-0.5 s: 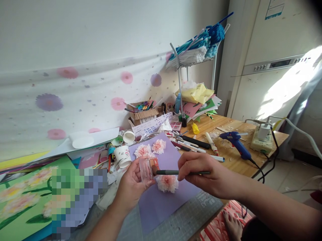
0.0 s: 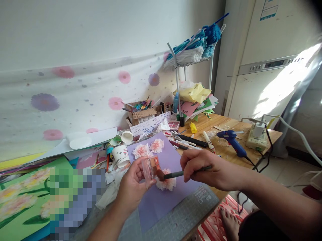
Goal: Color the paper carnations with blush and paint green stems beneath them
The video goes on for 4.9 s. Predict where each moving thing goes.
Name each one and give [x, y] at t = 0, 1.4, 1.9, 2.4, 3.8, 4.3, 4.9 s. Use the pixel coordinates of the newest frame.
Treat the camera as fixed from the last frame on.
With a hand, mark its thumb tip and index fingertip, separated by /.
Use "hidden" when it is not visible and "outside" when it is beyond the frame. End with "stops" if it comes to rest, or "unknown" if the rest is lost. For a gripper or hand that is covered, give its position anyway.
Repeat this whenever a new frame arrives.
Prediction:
small clear blush palette: [151, 168] [153, 168] [153, 167] [153, 167] [145, 162] stops
green-handled makeup brush: [181, 173] [179, 162] [179, 170] [180, 172] [171, 164] [175, 163] [185, 162]
right hand: [189, 176]/[185, 187] [184, 165]/[176, 168] [183, 173]/[177, 184] [186, 174]/[181, 185] [170, 168]/[169, 171] [174, 164]/[174, 167] [185, 158]/[184, 161]

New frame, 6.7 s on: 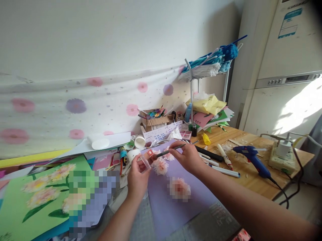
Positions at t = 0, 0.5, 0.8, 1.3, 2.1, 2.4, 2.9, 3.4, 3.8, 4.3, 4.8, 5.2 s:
small clear blush palette: [146, 160] [146, 150] [144, 149] [146, 151] [158, 147] [151, 147] [144, 172] [149, 173] stops
green-handled makeup brush: [169, 151] [164, 143] [172, 148] [170, 156] [172, 141] [180, 144] [187, 159] [209, 169] [210, 182] [223, 180] [208, 180] [214, 169]
left hand: [147, 160]/[144, 155] [146, 151]/[143, 147] [144, 152]/[141, 148] [146, 152]/[143, 148] [159, 149]/[156, 144] [153, 147]/[149, 142] [150, 177]/[138, 166] [154, 179]/[143, 165] [154, 179]/[142, 165] [155, 182]/[144, 166] [155, 180]/[144, 165] [154, 178]/[143, 165]
right hand: [170, 150]/[168, 152] [165, 143]/[163, 145] [171, 145]/[170, 148] [170, 152]/[169, 155] [173, 140]/[171, 142] [182, 143]/[181, 145] [190, 157]/[189, 160] [211, 165]/[212, 169] [211, 177]/[211, 181] [220, 176]/[222, 181] [214, 175]/[216, 180] [213, 167]/[216, 172]

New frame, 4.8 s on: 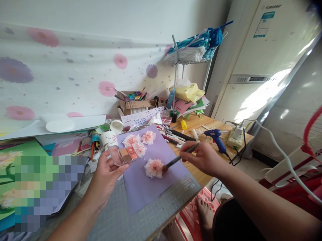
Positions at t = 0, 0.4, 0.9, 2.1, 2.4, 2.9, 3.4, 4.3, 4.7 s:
green-handled makeup brush: [180, 157] [186, 148] [178, 153] [169, 140] [163, 147] [152, 154] [155, 166] [180, 162] [179, 144]
right hand: [186, 153]/[187, 157] [186, 146]/[188, 150] [181, 145]/[184, 151] [169, 140]/[170, 144] [166, 142]/[167, 146] [153, 149]/[155, 154] [150, 166]/[152, 173] [177, 156]/[181, 160] [182, 142]/[185, 147]

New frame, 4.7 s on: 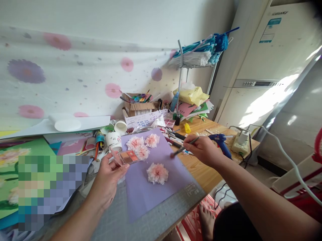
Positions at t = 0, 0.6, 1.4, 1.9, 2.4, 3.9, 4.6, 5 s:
small clear blush palette: [125, 158] [124, 158] [123, 158] [132, 156] [141, 154] hidden hidden hidden
green-handled makeup brush: [184, 147] [165, 143] [159, 138] [119, 153] [151, 137] [207, 156] [205, 158] [186, 149]
purple sheet with paper carnations: [154, 171] [154, 171] [154, 171] [154, 171] [154, 171] [164, 182] [164, 185] [153, 185]
right hand: [187, 146]/[189, 151] [167, 140]/[166, 144] [160, 137]/[159, 141] [131, 183]/[126, 180] [155, 153]/[153, 154] [195, 161]/[201, 159] [195, 162]/[200, 160] [192, 157]/[185, 155]

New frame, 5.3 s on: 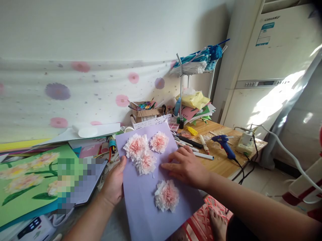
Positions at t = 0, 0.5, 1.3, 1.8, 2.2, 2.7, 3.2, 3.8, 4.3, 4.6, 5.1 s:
purple sheet with paper carnations: [155, 178] [156, 176] [149, 172] [147, 173] [158, 183] [158, 184] [148, 177] [156, 185] [154, 184] [146, 168] [162, 180]
left hand: [132, 155]/[137, 153] [129, 156]/[142, 155] [122, 154]/[129, 152] [121, 155]/[130, 152] [133, 159]/[137, 153] [133, 159]/[138, 155] [123, 156]/[130, 152] [133, 159]/[137, 153] [130, 158]/[135, 154] [118, 151]/[124, 151] [132, 156]/[139, 154]
right hand: [168, 172]/[161, 168] [164, 161]/[168, 165] [193, 148]/[196, 153] [225, 194]/[218, 193] [177, 163]/[179, 161] [182, 158]/[192, 165] [221, 162]/[232, 168] [195, 158]/[190, 150] [190, 149]/[195, 155] [214, 153]/[222, 158] [179, 163]/[189, 169]

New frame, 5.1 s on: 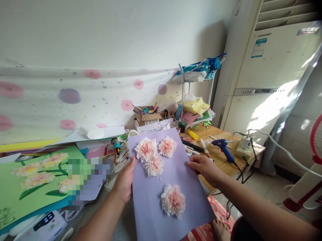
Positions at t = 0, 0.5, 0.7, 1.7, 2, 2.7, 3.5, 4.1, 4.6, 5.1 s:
purple sheet with paper carnations: [166, 179] [196, 151] [189, 158] [158, 182] [158, 182] [158, 182] [158, 182] [158, 182] [165, 188] [165, 185]
left hand: [138, 156]/[144, 155] [143, 161]/[145, 159] [128, 156]/[128, 154] [142, 165]/[139, 178] [107, 173]/[113, 174] [71, 200]/[84, 187] [95, 189]/[100, 186] [127, 165]/[130, 161] [131, 166]/[131, 162] [132, 170]/[132, 174]
right hand: [182, 163]/[190, 169] [209, 143]/[210, 148] [197, 148]/[201, 153] unknown

